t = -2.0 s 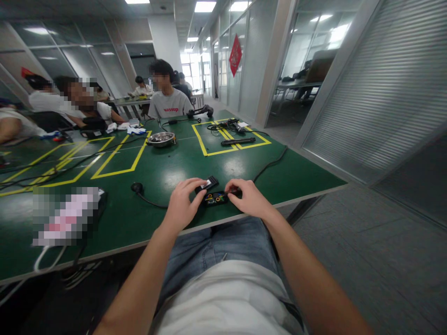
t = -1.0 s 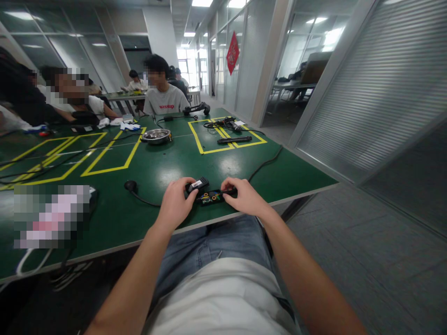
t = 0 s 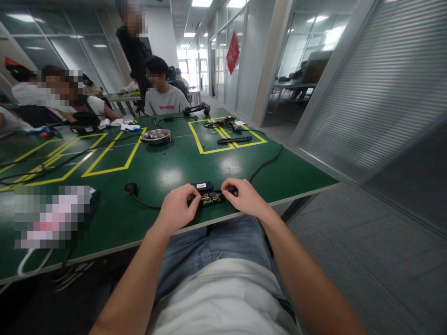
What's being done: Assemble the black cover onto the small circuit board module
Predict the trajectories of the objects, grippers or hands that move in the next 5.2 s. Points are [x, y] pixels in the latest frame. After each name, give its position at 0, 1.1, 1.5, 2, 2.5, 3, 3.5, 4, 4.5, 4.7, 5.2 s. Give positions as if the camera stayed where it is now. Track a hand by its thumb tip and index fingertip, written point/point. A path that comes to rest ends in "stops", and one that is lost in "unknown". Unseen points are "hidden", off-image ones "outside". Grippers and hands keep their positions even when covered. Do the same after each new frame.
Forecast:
black plastic cover with white label: [202, 186] [210, 188] [214, 195] [201, 184] [202, 187] [202, 187] [197, 185] [212, 195] [200, 183] stops
left hand: [198, 197]/[198, 202] [204, 193]/[211, 187] [209, 201]/[217, 195] [196, 189]/[198, 186] [199, 198]/[199, 201] [199, 196]/[198, 201] [196, 189]/[199, 183] [208, 200]/[213, 195] [195, 189]/[196, 186] [197, 191]/[199, 193] [198, 194]/[196, 200]

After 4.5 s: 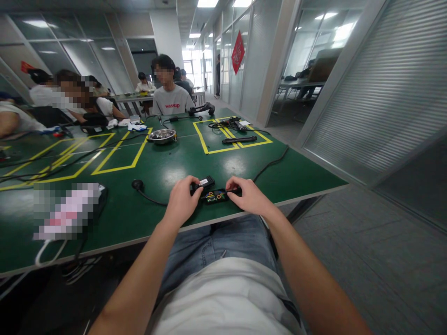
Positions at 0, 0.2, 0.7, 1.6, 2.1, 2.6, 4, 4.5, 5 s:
black plastic cover with white label: [204, 182] [206, 185] [206, 185] [206, 184] [216, 194] [205, 182] [201, 184] [216, 194] [207, 185]
left hand: [199, 188]/[200, 185] [201, 190]/[203, 192] [202, 193]/[200, 199] [198, 188]/[204, 185] [210, 198]/[215, 194] [198, 188]/[199, 186] [198, 188]/[200, 185] [210, 198]/[214, 193] [200, 189]/[202, 189]

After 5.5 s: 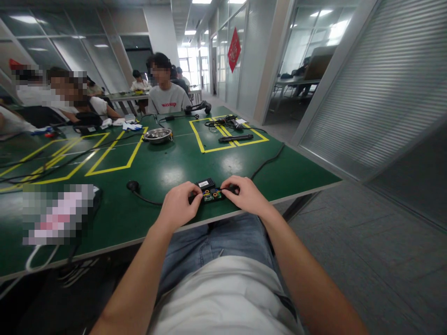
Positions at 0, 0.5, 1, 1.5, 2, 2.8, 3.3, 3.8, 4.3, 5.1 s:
black plastic cover with white label: [205, 184] [204, 184] [204, 181] [212, 192] [203, 184] [205, 184] [205, 184] [210, 186] [209, 187] [204, 185]
left hand: [199, 195]/[200, 197] [197, 192]/[202, 187] [199, 187]/[202, 181] [204, 194]/[208, 191] [196, 188]/[200, 187] [197, 195]/[198, 200] [195, 188]/[202, 185] [201, 190]/[206, 184] [200, 193]/[203, 187] [198, 192]/[199, 197]

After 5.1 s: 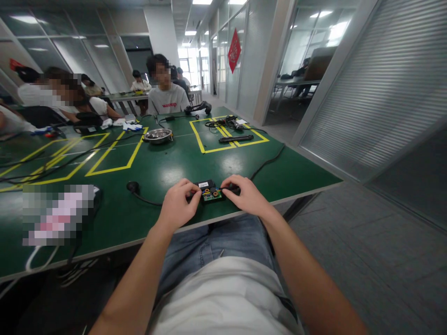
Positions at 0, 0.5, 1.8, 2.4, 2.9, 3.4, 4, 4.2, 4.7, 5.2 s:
black plastic cover with white label: [205, 185] [205, 185] [210, 189] [203, 185] [203, 185] [198, 183] [214, 194] [214, 194] [202, 183] [204, 184]
left hand: [198, 192]/[199, 197] [198, 193]/[198, 200] [202, 193]/[205, 189] [199, 197]/[200, 199] [197, 195]/[200, 195] [194, 187]/[197, 184] [207, 198]/[213, 192] [207, 198]/[213, 192] [195, 188]/[196, 187] [200, 196]/[200, 199]

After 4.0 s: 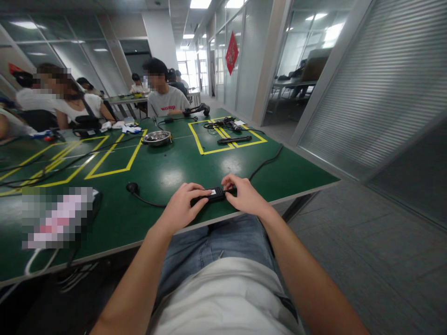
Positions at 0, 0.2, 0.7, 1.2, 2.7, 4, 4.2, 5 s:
black plastic cover with white label: [213, 195] [214, 195] [202, 184] [204, 185] [196, 185] [203, 185] [203, 185] [197, 185]
left hand: [207, 199]/[213, 193] [207, 199]/[213, 193] [195, 189]/[195, 188] [200, 198]/[200, 200] [194, 188]/[194, 183] [198, 197]/[199, 197] [199, 197]/[199, 199] [193, 189]/[196, 186]

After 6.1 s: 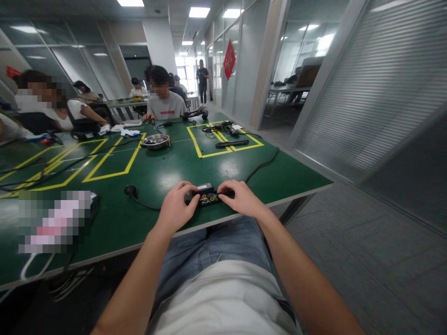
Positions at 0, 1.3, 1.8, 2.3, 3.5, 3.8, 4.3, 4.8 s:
black plastic cover with white label: [203, 188] [201, 186] [194, 186] [209, 196] [198, 188] [198, 188] [193, 187] [209, 195]
left hand: [196, 195]/[199, 193] [196, 199]/[199, 200] [191, 192]/[193, 186] [202, 201]/[208, 198] [195, 197]/[195, 202] [195, 196]/[194, 202] [191, 191]/[194, 189] [204, 200]/[209, 196]

